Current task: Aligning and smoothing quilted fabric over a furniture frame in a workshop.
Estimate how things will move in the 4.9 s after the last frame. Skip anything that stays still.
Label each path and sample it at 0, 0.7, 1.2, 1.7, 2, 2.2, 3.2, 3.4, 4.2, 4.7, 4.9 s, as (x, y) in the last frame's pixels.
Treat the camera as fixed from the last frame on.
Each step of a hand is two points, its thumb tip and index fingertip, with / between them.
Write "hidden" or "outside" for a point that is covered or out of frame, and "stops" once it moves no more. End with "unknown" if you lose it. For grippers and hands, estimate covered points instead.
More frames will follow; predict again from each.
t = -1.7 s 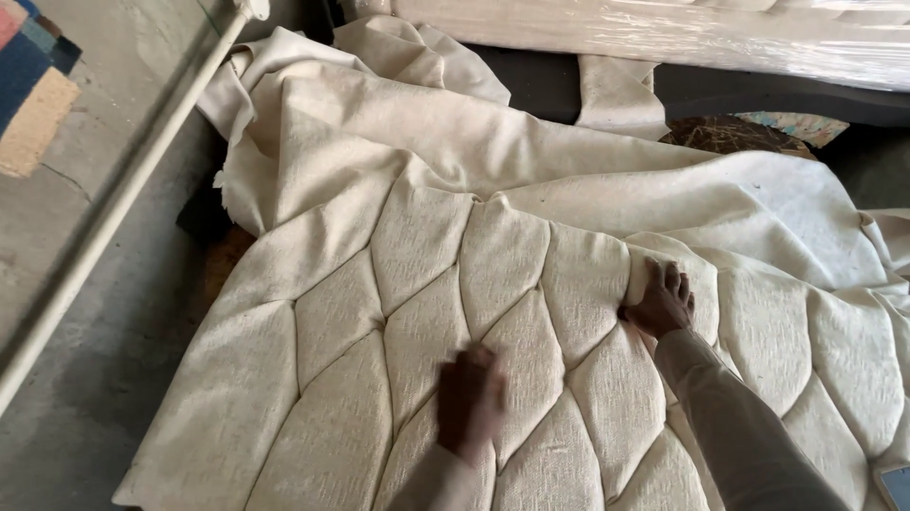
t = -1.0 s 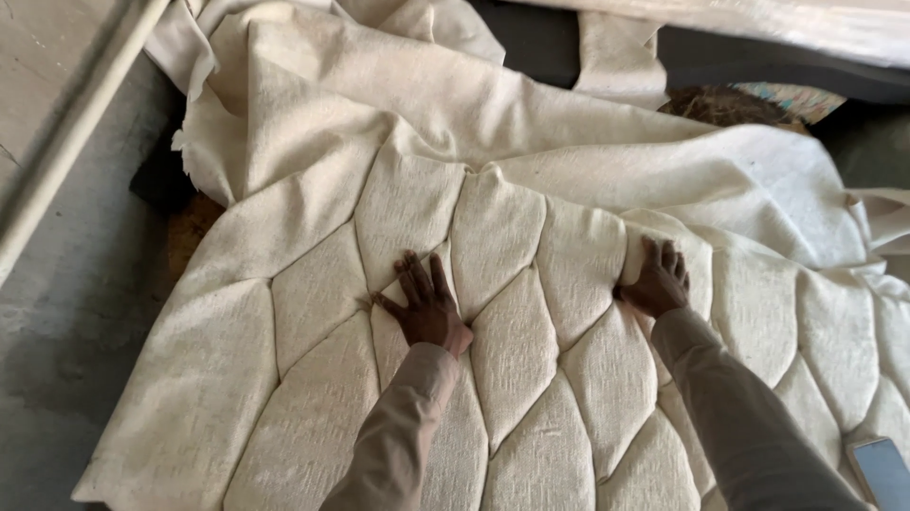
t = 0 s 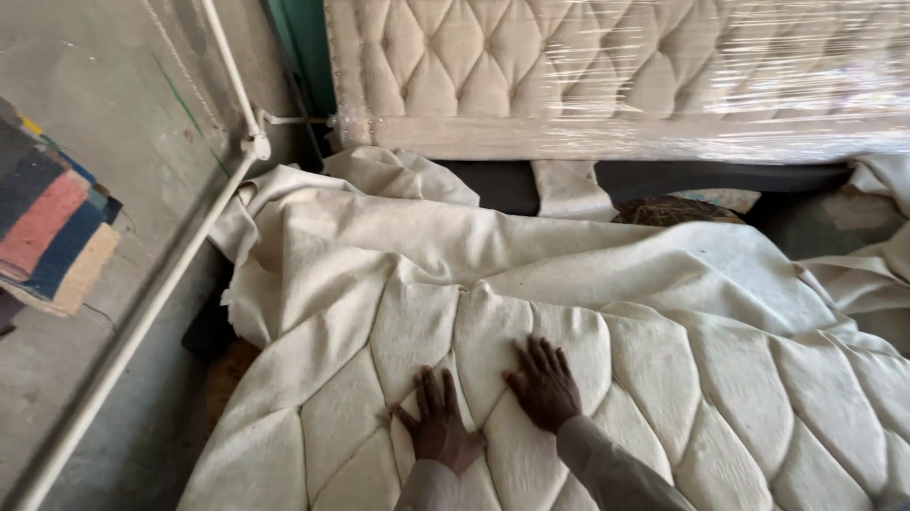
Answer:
cream quilted upholstery fabric: (512, 362) (433, 349) (425, 326) (429, 323) (411, 333) (410, 337) (407, 339) (410, 345) (420, 343) (421, 336) (414, 333)
left hand: (480, 434)/(443, 373) (469, 337)/(467, 311) (471, 301)/(460, 283) (366, 276)/(370, 265) (233, 366)/(238, 368) (244, 384)/(255, 395) (293, 429)/(293, 408) (299, 426)/(289, 411) (247, 388)/(262, 398) (265, 404)/(263, 402) (247, 376)/(260, 389)
right hand: (506, 375)/(517, 339) (511, 346)/(526, 310) (512, 346)/(511, 321) (499, 337)/(514, 307) (503, 334)/(520, 311) (503, 336)/(520, 311) (505, 342)/(522, 305) (507, 342)/(524, 306) (503, 348)/(517, 309) (504, 338)/(518, 308) (504, 338)/(516, 308)

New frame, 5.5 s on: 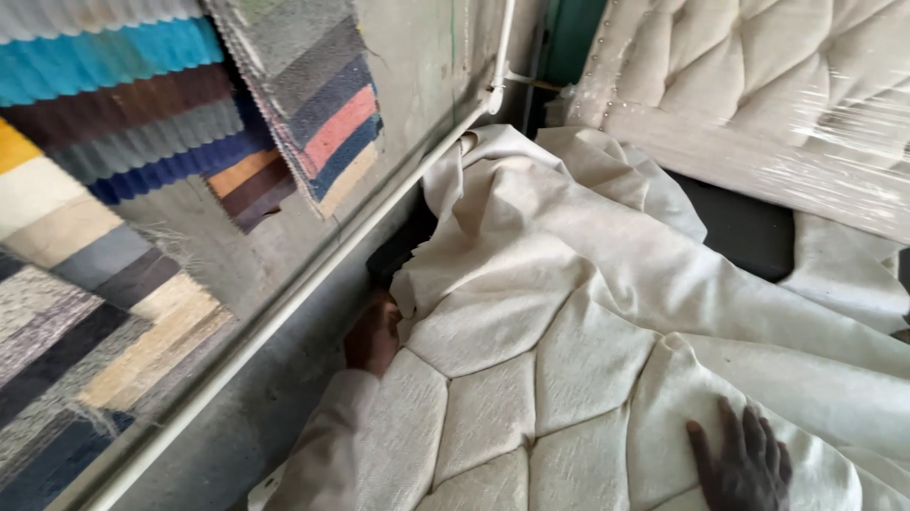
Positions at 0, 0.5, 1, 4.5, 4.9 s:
cream quilted upholstery fabric: (586, 366) (583, 371) (608, 376) hidden hidden
left hand: (390, 322)/(392, 315) (447, 388)/(420, 310) (454, 383)/(427, 309) unknown

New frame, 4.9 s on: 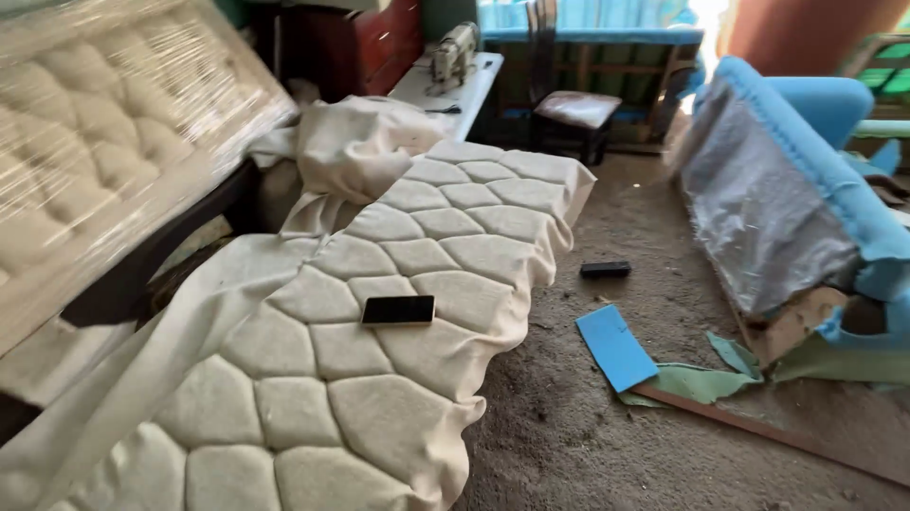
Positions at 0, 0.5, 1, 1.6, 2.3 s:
cream quilted upholstery fabric: (363, 326) (363, 326) (363, 326) (287, 281) (280, 250)

